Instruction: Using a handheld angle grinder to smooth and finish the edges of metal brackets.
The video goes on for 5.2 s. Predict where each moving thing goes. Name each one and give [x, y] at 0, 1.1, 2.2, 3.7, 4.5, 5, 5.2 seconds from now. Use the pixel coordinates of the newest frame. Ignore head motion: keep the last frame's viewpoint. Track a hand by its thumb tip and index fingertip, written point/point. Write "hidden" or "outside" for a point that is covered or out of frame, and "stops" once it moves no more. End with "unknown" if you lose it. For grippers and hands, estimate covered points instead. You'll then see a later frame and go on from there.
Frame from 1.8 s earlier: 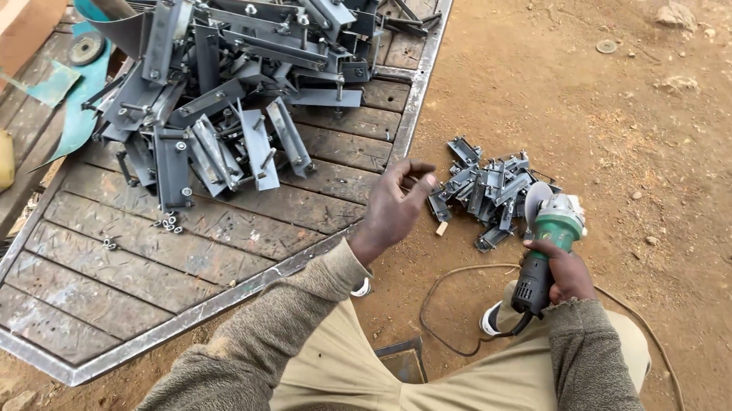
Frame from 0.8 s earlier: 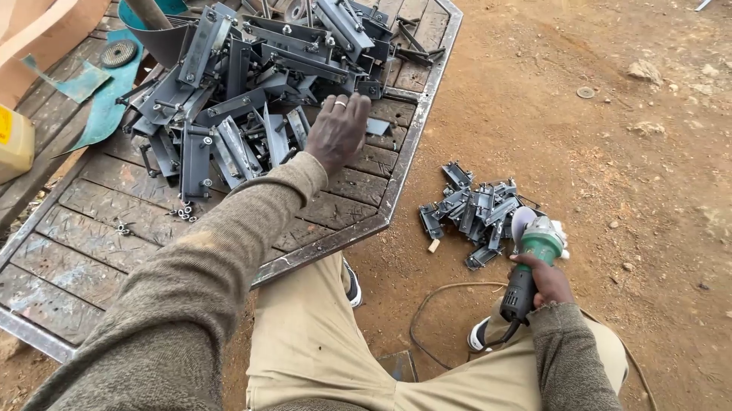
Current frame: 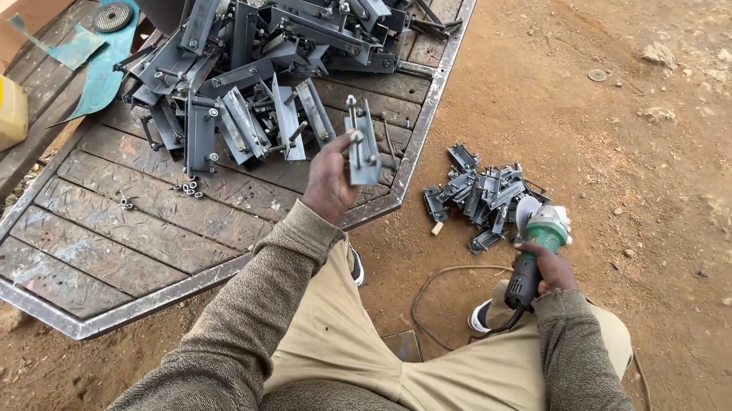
green angle grinder: [538, 245] [535, 249] [531, 250] [531, 251] [486, 270] [438, 280] [442, 273]
grey metal angle bracket with bolts: [364, 144] [364, 167] [390, 190] [386, 188] [393, 182] [390, 184] [392, 191]
left hand: [359, 129]/[365, 133] [366, 143]/[396, 139] [404, 187]/[403, 150] [378, 165]/[361, 160] [389, 172]/[388, 154] [383, 172]/[387, 152] [382, 179]/[388, 161]
right hand: [515, 244]/[532, 255] [517, 251]/[532, 258] [511, 251]/[527, 259] [508, 251]/[524, 258] [460, 287]/[483, 276] [413, 310]/[432, 287] [412, 299]/[431, 279]

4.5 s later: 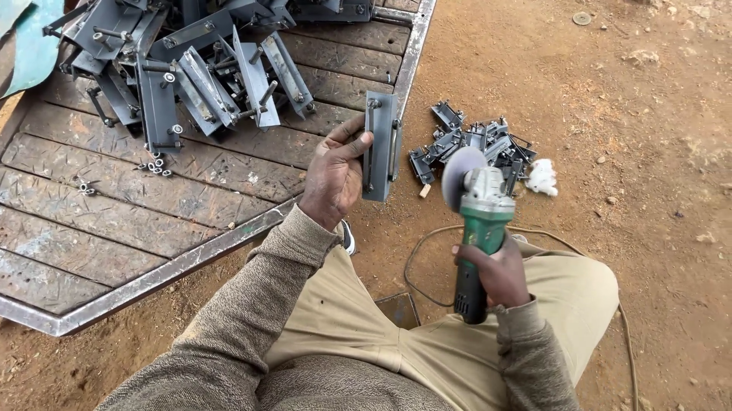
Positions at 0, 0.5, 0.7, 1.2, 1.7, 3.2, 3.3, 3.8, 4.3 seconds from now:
green angle grinder: [479, 231] [432, 245] [436, 238] [426, 250] [422, 258] [447, 251] [446, 251] [445, 245] [440, 196]
grey metal angle bracket with bolts: [380, 146] [377, 148] [379, 156] [375, 160] [368, 153] [310, 167] [307, 160] [301, 160] [289, 170]
left hand: [374, 136]/[371, 115] [368, 136]/[370, 114] [367, 144]/[372, 124] [363, 147]/[369, 126] [352, 138]/[359, 121] [308, 135]/[311, 129] [300, 131]/[302, 126] [280, 133]/[289, 133] [282, 163]/[264, 142]
right hand: [454, 250]/[476, 237] [409, 277]/[427, 253] [408, 267]/[425, 245] [398, 280]/[416, 255] [397, 287]/[414, 262] [411, 267]/[431, 263] [411, 267]/[431, 262] [407, 263]/[429, 258] [415, 208]/[426, 201]

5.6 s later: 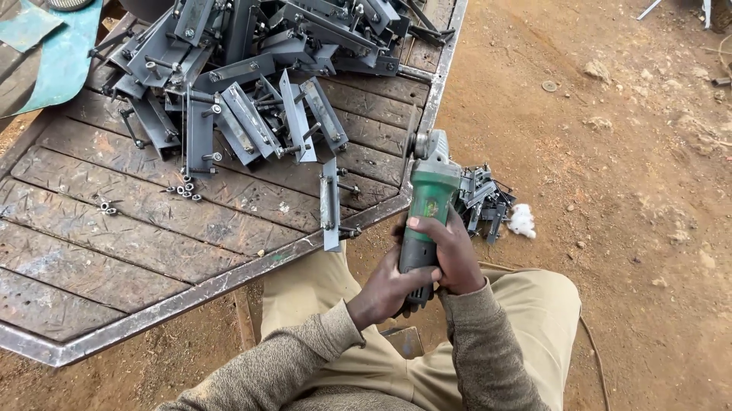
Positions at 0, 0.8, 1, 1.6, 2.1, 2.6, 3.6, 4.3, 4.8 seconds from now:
green angle grinder: [429, 203] [400, 151] [392, 148] [384, 142] stops
left hand: [444, 269]/[430, 261] [418, 218]/[377, 192] [412, 215]/[372, 183] [397, 237]/[375, 195] [350, 206]/[329, 186] [330, 203]/[320, 193] [319, 203]/[312, 190] stops
right hand: [409, 217]/[407, 207] [388, 166]/[397, 171] [376, 165]/[398, 169] [374, 180]/[400, 161] [380, 190]/[403, 176] [377, 201]/[398, 190] [382, 200]/[394, 192] stops

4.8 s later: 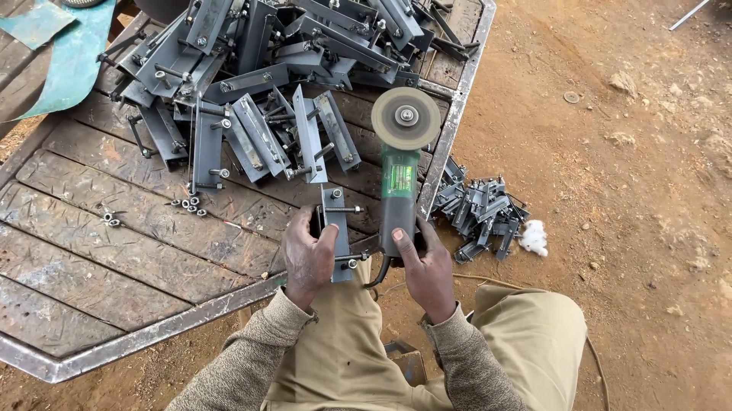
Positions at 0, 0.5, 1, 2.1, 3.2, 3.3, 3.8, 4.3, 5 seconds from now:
grey metal angle bracket with bolts: [335, 233] [338, 233] [363, 216] [364, 223] [362, 232] [363, 232] [346, 247] [334, 242] [347, 261]
left hand: [330, 228]/[324, 211] [335, 226]/[329, 207] [360, 206]/[360, 187] [356, 206]/[364, 194] [361, 209]/[348, 192] [358, 204]/[355, 194] [338, 193]/[345, 199] [302, 188]/[318, 196] [339, 213]/[331, 224]
right hand: [397, 228]/[408, 215] [397, 227]/[408, 215] [391, 230]/[402, 216] [406, 222]/[426, 209] [375, 207]/[371, 207] [374, 204]/[381, 193] [350, 218]/[356, 204] [340, 254]/[345, 227] [357, 256]/[363, 248]

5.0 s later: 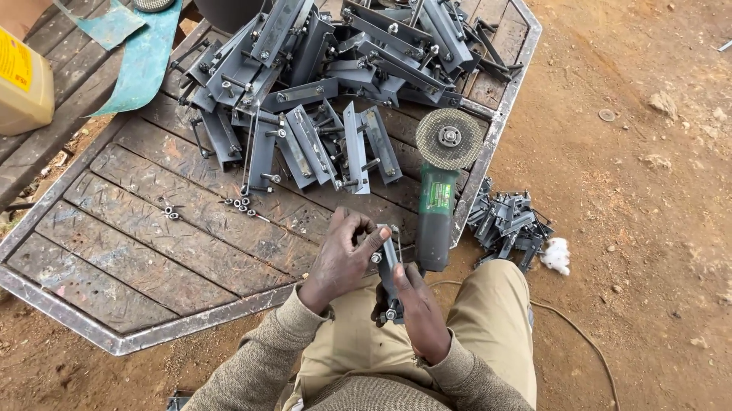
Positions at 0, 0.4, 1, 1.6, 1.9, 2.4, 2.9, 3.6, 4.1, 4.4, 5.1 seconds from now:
grey metal angle bracket with bolts: [389, 272] [392, 270] [386, 271] [386, 272] [387, 271] [386, 272] [385, 272] [384, 275] [383, 281] [392, 294] [414, 302]
left hand: [387, 228]/[376, 235] [369, 248]/[372, 237] [363, 234]/[369, 262] [362, 251]/[373, 242] [361, 236]/[384, 245] [357, 240]/[381, 243] [354, 232]/[385, 253] [353, 236]/[368, 267] [351, 254]/[363, 256] [354, 265]/[365, 251] [396, 276]/[395, 279]
right hand: [400, 268]/[400, 258] [402, 270]/[395, 277] [392, 278]/[390, 276] [395, 279]/[391, 279] [395, 278]/[391, 278] [394, 278]/[390, 279] [394, 277]/[390, 280] [392, 281]/[388, 285] [391, 289]/[386, 291] [399, 301]/[392, 303] [427, 303]/[416, 309]

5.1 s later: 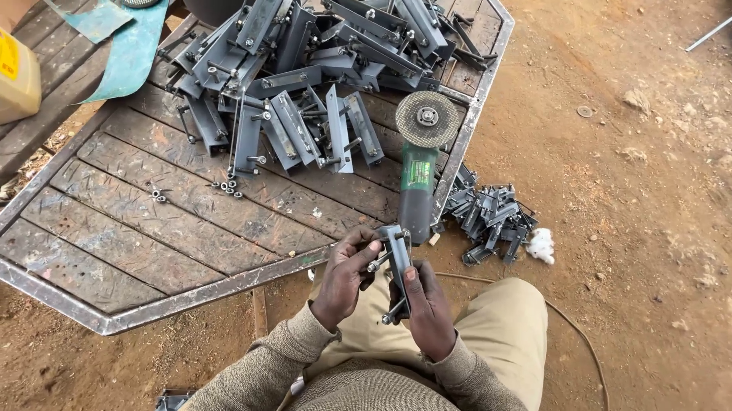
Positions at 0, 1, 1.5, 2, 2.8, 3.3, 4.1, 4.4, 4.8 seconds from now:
grey metal angle bracket with bolts: [397, 269] [398, 262] [398, 273] [406, 261] [430, 225] [437, 237] [404, 269] [408, 268] [422, 265]
right hand: [409, 271]/[400, 278] [410, 265]/[397, 272] [408, 273]/[396, 280] [418, 264]/[405, 271] [458, 228]/[425, 221] [468, 252]/[443, 236] [423, 286]/[408, 264] [428, 285]/[411, 264] [419, 287]/[407, 262]

